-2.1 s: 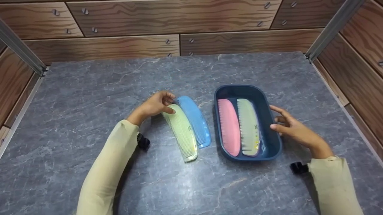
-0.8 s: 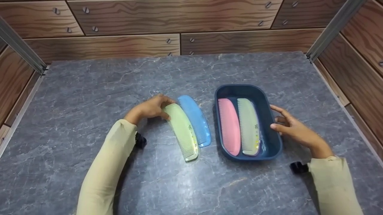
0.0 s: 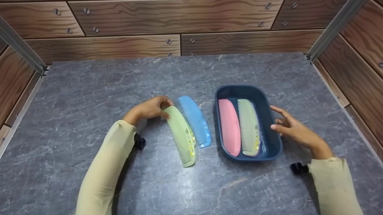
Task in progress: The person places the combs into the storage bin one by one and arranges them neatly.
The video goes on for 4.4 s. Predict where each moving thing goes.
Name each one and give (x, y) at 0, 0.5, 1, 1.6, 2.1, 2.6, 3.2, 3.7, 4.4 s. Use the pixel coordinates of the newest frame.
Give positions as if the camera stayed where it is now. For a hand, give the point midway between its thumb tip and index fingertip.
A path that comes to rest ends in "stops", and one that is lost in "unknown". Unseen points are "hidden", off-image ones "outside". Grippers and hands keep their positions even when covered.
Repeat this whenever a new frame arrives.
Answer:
pale green comb: (182, 135) (186, 134) (187, 132) (189, 129) (189, 128) (188, 122) (195, 113) (206, 108) (223, 107)
left hand: (178, 115) (178, 113) (183, 110) (183, 108) (184, 105) (183, 99) (190, 88) (199, 81) (217, 80)

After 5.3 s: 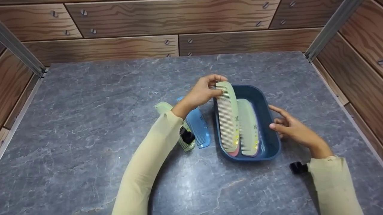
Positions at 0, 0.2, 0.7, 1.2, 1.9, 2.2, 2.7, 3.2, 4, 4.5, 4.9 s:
pale green comb: (228, 116) (228, 117) (228, 119) (228, 120) (230, 125) stops
left hand: (230, 90) (231, 92) (228, 93) (228, 94) (225, 96) (222, 97) (208, 96) (192, 97) (176, 103) (173, 106) (169, 109)

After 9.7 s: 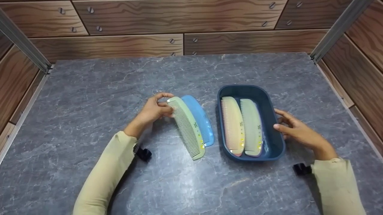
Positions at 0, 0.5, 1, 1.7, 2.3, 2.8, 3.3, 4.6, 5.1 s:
pale green comb: (189, 127) (192, 122) (198, 117) (219, 104) (244, 112) (255, 118) (255, 121) (254, 125) (256, 128)
left hand: (180, 106) (182, 101) (189, 94) (209, 80) (235, 86) (249, 91) (252, 95) (255, 101) (250, 97)

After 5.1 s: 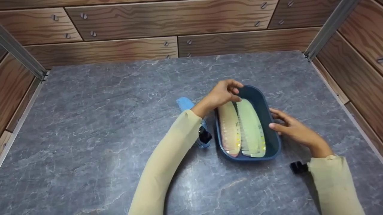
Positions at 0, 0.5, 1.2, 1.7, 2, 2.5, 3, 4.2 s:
blue comb: (192, 113) (192, 113) (192, 113) (192, 113) (192, 113) (190, 122) stops
left hand: (245, 97) (231, 90) (202, 93) (194, 97) (192, 98) (189, 104) stops

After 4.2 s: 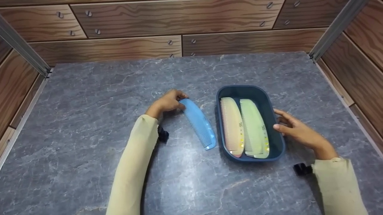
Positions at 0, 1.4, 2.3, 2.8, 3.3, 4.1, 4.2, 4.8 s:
left hand: (193, 106) (190, 104) (200, 102) (199, 102) (198, 100) (200, 101) (200, 101) (199, 91)

